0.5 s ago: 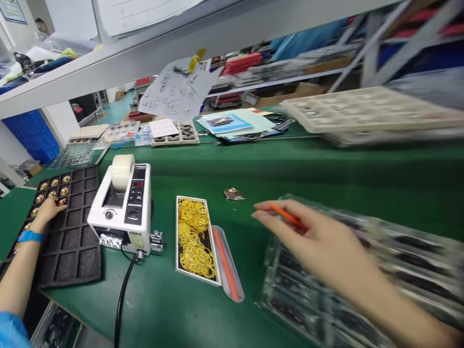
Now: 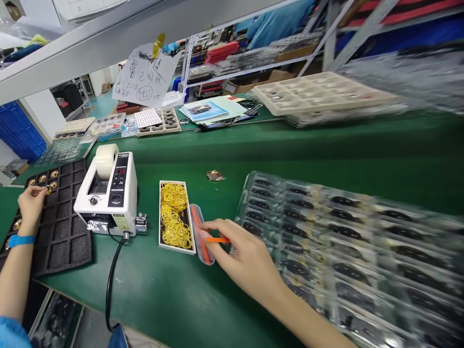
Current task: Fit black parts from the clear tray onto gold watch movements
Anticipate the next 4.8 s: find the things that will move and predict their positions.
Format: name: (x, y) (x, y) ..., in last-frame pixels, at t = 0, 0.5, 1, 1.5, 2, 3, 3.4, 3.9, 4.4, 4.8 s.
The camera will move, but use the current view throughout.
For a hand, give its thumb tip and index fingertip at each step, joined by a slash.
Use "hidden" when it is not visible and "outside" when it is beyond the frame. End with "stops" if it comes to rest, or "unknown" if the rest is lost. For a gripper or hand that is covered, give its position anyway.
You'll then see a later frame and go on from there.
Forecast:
orange plastic stick: (219, 240) (242, 238) (230, 261) (210, 284) (222, 277) (203, 264) (221, 250) (231, 251) (194, 271) (195, 265)
gold watch movement: (49, 189) (169, 236) (165, 227) (164, 230) (169, 237) (179, 257) (182, 265) (173, 260) (173, 247) (176, 252)
left hand: (47, 190)/(43, 192) (178, 233)/(168, 229) (168, 234)/(171, 219) (169, 235)/(172, 221) (179, 244)/(180, 228) (195, 278)/(193, 255) (203, 282)/(195, 270) (190, 272)/(180, 259) (182, 270)/(187, 241) (181, 272)/(190, 245)
right hand: (205, 231)/(200, 237) (236, 216)/(211, 234) (205, 253)/(190, 250) (210, 276)/(181, 274) (200, 263)/(182, 252) (191, 260)/(190, 259) (196, 248)/(218, 273) (208, 250)/(216, 269) (186, 253)/(182, 253) (189, 252)/(185, 259)

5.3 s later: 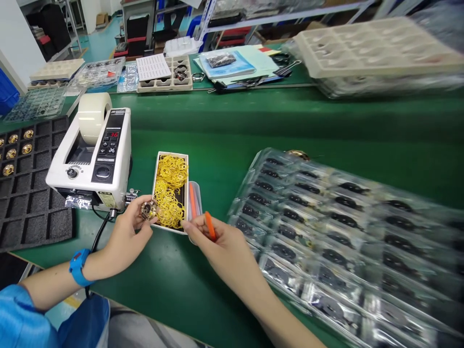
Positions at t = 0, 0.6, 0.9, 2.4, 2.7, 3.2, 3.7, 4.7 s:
orange plastic stick: (210, 226) (379, 236) (391, 218) (202, 220) (195, 220) (179, 224) (177, 239) (188, 253)
gold watch movement: (149, 210) (149, 210) (147, 208) (164, 224) (163, 223) (156, 222) (161, 226) (158, 231)
left hand: (156, 225)/(155, 199) (152, 217)/(154, 199) (150, 216)/(152, 197) (166, 229)/(176, 207) (167, 230)/(177, 208) (170, 224)/(168, 212) (160, 225)/(167, 227) (163, 235)/(169, 222)
right hand: (183, 221)/(199, 243) (343, 229)/(335, 233) (371, 220)/(365, 223) (170, 218)/(173, 230) (171, 217)/(172, 230) (169, 220)/(168, 224) (170, 226)/(165, 230) (169, 232)/(163, 229)

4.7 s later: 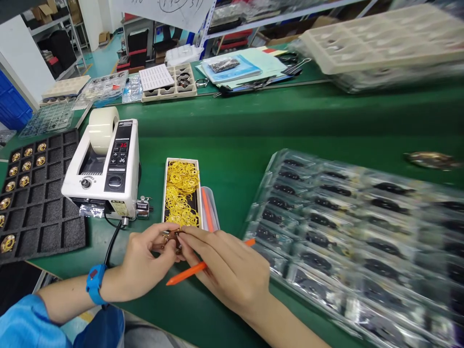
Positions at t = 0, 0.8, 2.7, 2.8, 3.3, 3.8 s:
orange plastic stick: (207, 264) (220, 252) (231, 250) (230, 250) (213, 236) (212, 233)
gold watch movement: (173, 240) (173, 243) (177, 231) (177, 231) (181, 239) (181, 238)
left hand: (178, 244)/(183, 231) (188, 237)/(175, 234) (92, 209)/(98, 216) (98, 211)/(101, 220) (167, 232)/(153, 249) (175, 238)/(169, 251)
right hand: (184, 240)/(177, 238) (187, 236)/(185, 245) (185, 242)/(184, 244) (184, 242)/(183, 247) (192, 236)/(186, 247) (194, 234)/(190, 250)

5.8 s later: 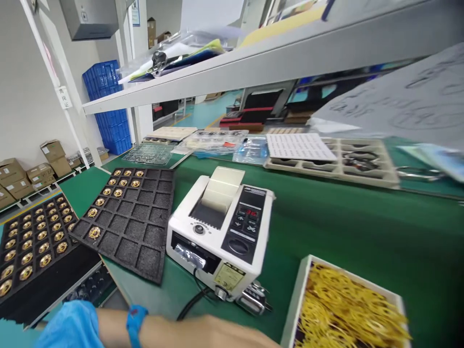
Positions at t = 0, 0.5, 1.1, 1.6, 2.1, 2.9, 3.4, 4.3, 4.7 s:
gold watch movement: (117, 192) (116, 193) (278, 325) outside outside outside outside outside outside

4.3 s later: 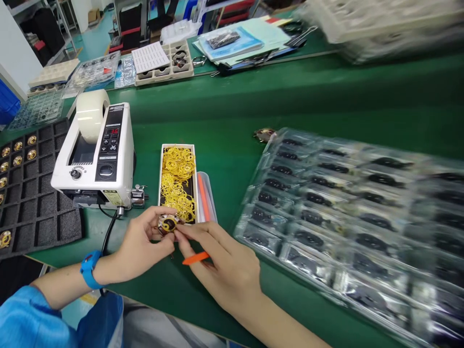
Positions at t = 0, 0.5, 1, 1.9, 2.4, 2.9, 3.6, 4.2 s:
orange plastic stick: (197, 258) (198, 241) (227, 216) (401, 156) (358, 160) (312, 173) (210, 220) (206, 222)
gold watch movement: (168, 222) (172, 232) (154, 208) (160, 219) (160, 216) (158, 216) (170, 222) (173, 224)
left hand: (179, 237)/(178, 217) (175, 245)/(186, 216) (159, 222)/(159, 197) (169, 231)/(169, 212) (167, 231)/(167, 209) (166, 228)/(166, 206) (177, 238)/(182, 209) (177, 242)/(185, 212)
right hand: (183, 232)/(177, 230) (187, 225)/(181, 231) (193, 217)/(197, 228) (369, 153)/(394, 168) (338, 152)/(391, 166) (267, 163)/(267, 181) (180, 219)/(180, 230) (179, 218)/(181, 232)

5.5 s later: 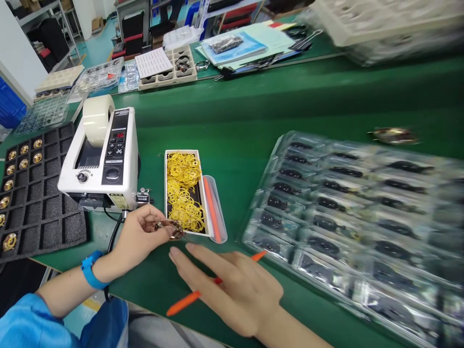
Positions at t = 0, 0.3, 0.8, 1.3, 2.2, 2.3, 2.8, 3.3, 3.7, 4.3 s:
orange plastic stick: (216, 283) (212, 250) (209, 257) (210, 257) (215, 263) (211, 266) (208, 261) (215, 247) (219, 232) (218, 257)
gold watch movement: (168, 228) (175, 232) (173, 234) (173, 235) (167, 234) (167, 234) (168, 232) (170, 229) (173, 223) (184, 220)
left hand: (183, 230)/(166, 228) (190, 232)/(182, 221) (179, 238)/(186, 223) (177, 237)/(186, 225) (187, 235)/(175, 232) (188, 238)/(174, 234) (191, 237)/(173, 240) (182, 226)/(174, 237) (171, 222)/(174, 231) (94, 210)/(104, 215)
right hand: (183, 249)/(169, 253) (185, 227)/(177, 227) (185, 233)/(179, 231) (184, 233)/(180, 235) (185, 236)/(180, 243) (185, 237)/(181, 245) (181, 238)/(188, 256) (184, 231)/(195, 254) (182, 225)/(193, 248) (191, 235)/(192, 243)

